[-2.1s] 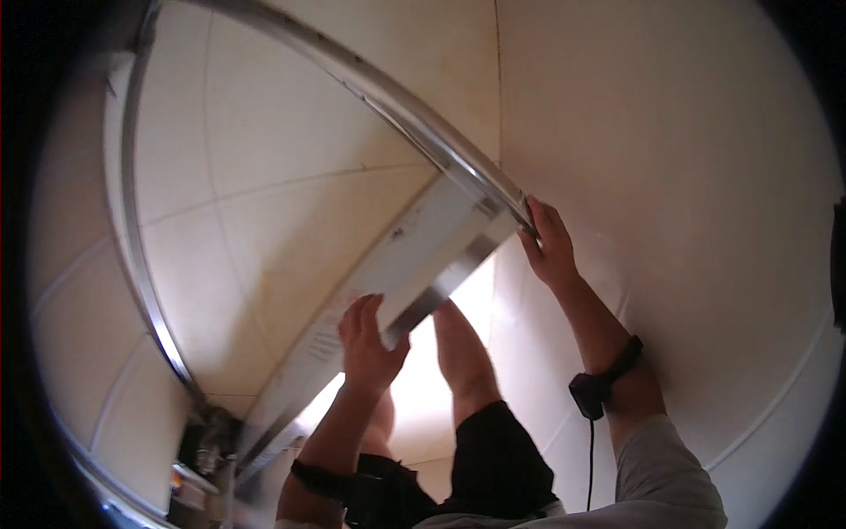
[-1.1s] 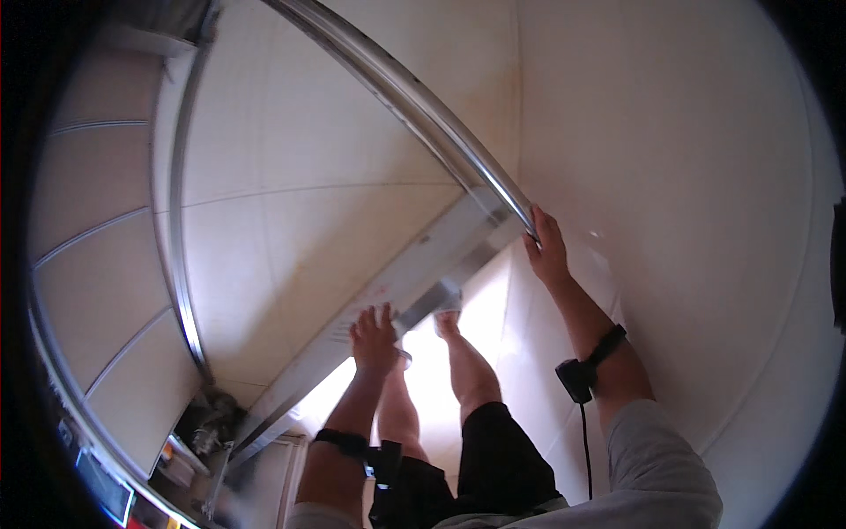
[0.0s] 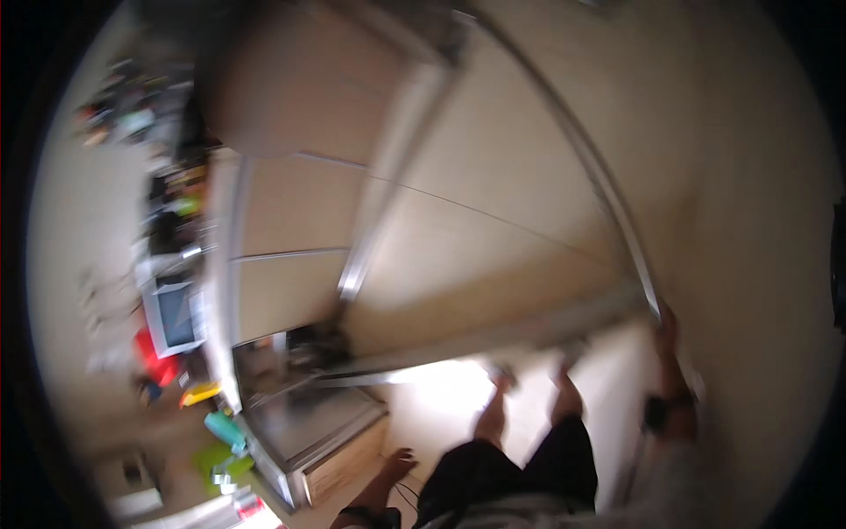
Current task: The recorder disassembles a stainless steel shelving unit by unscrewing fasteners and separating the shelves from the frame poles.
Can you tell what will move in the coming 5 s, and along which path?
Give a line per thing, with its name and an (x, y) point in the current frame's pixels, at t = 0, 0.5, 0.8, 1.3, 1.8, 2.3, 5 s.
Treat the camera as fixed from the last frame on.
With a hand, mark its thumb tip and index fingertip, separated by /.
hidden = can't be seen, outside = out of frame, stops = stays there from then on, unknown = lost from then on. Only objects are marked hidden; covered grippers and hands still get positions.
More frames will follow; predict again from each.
stainless steel frame pole: (582, 145) (587, 160) (577, 129) (539, 109) (591, 173) stops
left hand: (418, 464)/(411, 452) (416, 476)/(411, 465) (427, 463)/(422, 451) (386, 437)/(382, 427) (375, 457)/(377, 450) (366, 476)/(372, 474) (354, 437)/(356, 424)
right hand: (658, 322)/(657, 301) (652, 321)/(666, 298) (654, 344)/(676, 318) (565, 406)/(589, 370) (301, 329)/(304, 320) (213, 226)/(213, 225) unknown

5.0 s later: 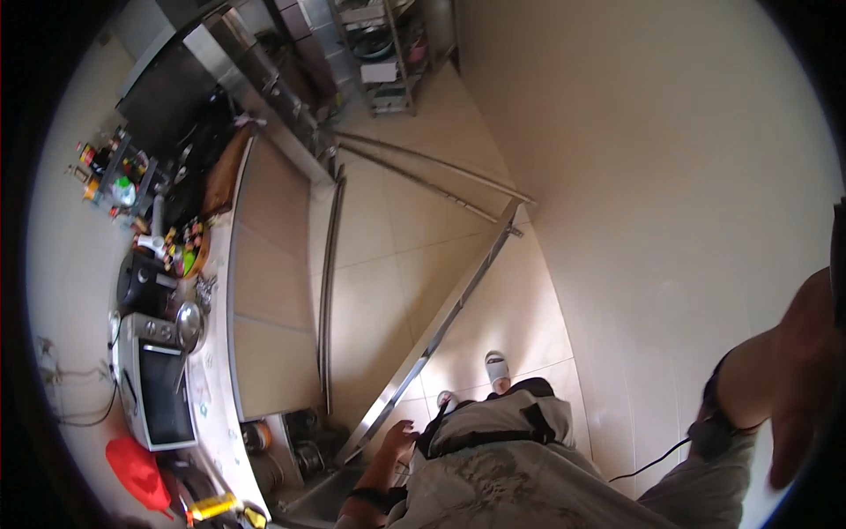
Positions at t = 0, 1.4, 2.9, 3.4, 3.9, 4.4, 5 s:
stainless steel frame pole: (434, 161) (434, 161) (434, 161) (434, 161) (434, 161) (491, 185) (497, 171)
small metal screw: hidden hidden hidden (482, 226) (495, 257) (516, 243) (514, 212)
left hand: (417, 435)/(410, 424) (380, 378)/(372, 370) (399, 168)/(405, 165) (394, 158)/(402, 157) (467, 177)/(480, 175) (495, 199)/(517, 190) (497, 196)/(516, 187)

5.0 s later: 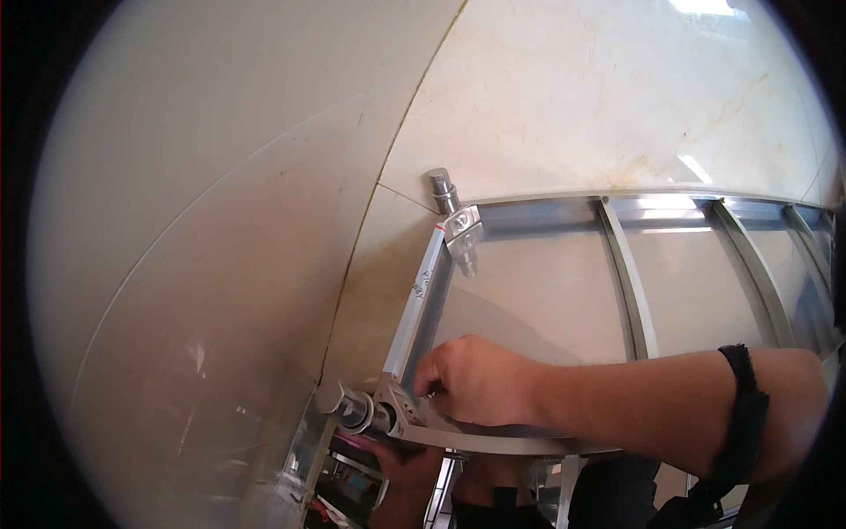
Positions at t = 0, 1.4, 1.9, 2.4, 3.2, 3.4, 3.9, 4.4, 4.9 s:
stainless steel frame pole: (377, 422) (387, 437) stops
small metal screw: (431, 394) (411, 406) (415, 411) (408, 408) (406, 406) (407, 404) (410, 395) (405, 409) (410, 409)
left hand: (439, 433)/(359, 415) (434, 442)/(367, 428) (438, 432)/(363, 425) (437, 435)/(362, 421) (395, 437)/(365, 426) (386, 437)/(368, 426) (439, 429)/(360, 426) (397, 439)/(351, 430) (424, 435)/(355, 419)
right hand: (441, 403)/(430, 391) (425, 407)/(422, 404) (427, 413)/(420, 408) (418, 411)/(412, 403) (417, 409)/(426, 408) (416, 403)/(419, 400) (412, 402)/(423, 403) (430, 401)/(407, 379) (423, 407)/(411, 402)

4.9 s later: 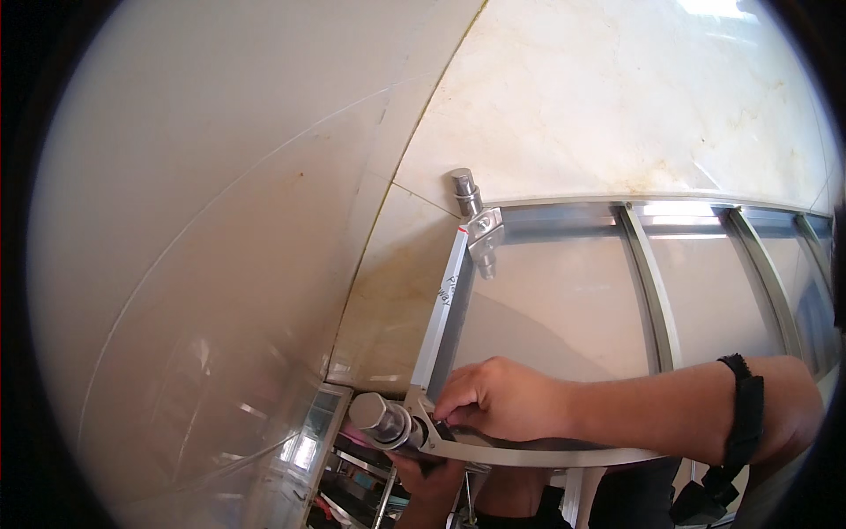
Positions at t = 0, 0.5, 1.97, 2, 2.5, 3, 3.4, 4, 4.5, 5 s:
left hand: (449, 445)/(375, 427) (465, 442)/(386, 426) (442, 442)/(402, 418) (432, 440)/(401, 420) (464, 433)/(381, 436) (464, 438)/(391, 420) (442, 452)/(381, 431) (463, 436)/(382, 442) (454, 455)/(395, 440) (452, 460)/(394, 437)
right hand: (454, 420)/(441, 415) (454, 425)/(447, 420) (448, 416)/(445, 416) (447, 416)/(446, 418) (440, 415)/(453, 414) (451, 419)/(450, 417) (444, 423)/(442, 419) (443, 416)/(455, 418) (433, 415)/(454, 421) (440, 415)/(449, 426)

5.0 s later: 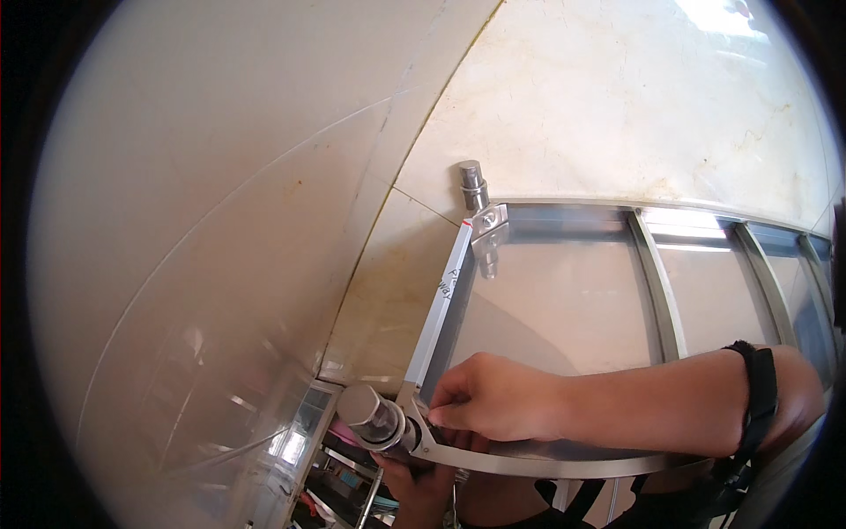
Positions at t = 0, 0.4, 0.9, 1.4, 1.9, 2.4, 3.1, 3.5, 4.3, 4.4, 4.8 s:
stainless steel frame pole: (393, 439) (389, 439) (390, 438) (388, 439) (386, 439) (387, 439) (384, 440) (407, 441) (436, 461) (437, 463) (431, 466)
small metal screw: (430, 421) (430, 421) (429, 420) (431, 422) (428, 423) (430, 422) (429, 420) (434, 412) (443, 395) (447, 394) (440, 401)
left hand: (441, 462)/(382, 433) (454, 443)/(372, 452) (452, 439)/(367, 437) (402, 456)/(379, 415) (424, 462)/(375, 426) (454, 439)/(368, 439) (403, 459)/(361, 421) (420, 467)/(378, 432) (419, 441)/(443, 412) (413, 441)/(449, 412) (376, 430)/(440, 406)
right hand: (432, 412)/(440, 425) (428, 412)/(456, 427) (433, 412)/(448, 417) (439, 423)/(434, 418) (430, 412)/(447, 415) (433, 411)/(446, 413) (438, 419)/(437, 413) (433, 411)/(450, 415) (449, 401)/(447, 403) (451, 400)/(449, 402) (445, 406)/(438, 400)

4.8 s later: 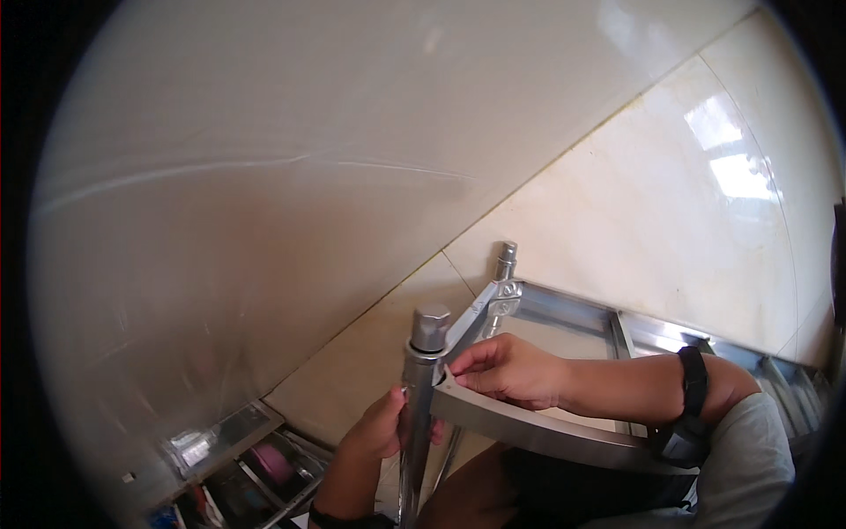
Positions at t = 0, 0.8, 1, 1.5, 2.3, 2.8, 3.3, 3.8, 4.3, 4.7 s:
stainless steel frame pole: (415, 443) (407, 435) (406, 433) (401, 431) (397, 419) (393, 411) (393, 414) (385, 424) (386, 427) (397, 419)
small metal screw: (453, 376) (440, 381) (440, 379) (441, 384) (444, 391) (444, 386) stops
left hand: (387, 386)/(440, 395) (369, 390)/(411, 382) (370, 389)/(412, 381) (364, 398)/(399, 384) (363, 401)/(401, 381) (362, 395)/(402, 377) (362, 395)/(404, 383) (352, 407)/(387, 393) (352, 404)/(388, 391) (362, 399)/(394, 379)
right hand: (458, 377)/(451, 376) (443, 380)/(441, 392) (445, 385)/(439, 382) (445, 383)/(441, 388) (454, 397)/(450, 384) (454, 393)/(452, 385) (447, 384)/(442, 391) (441, 387)/(448, 406) (441, 388)/(446, 406) (452, 390)/(445, 384)

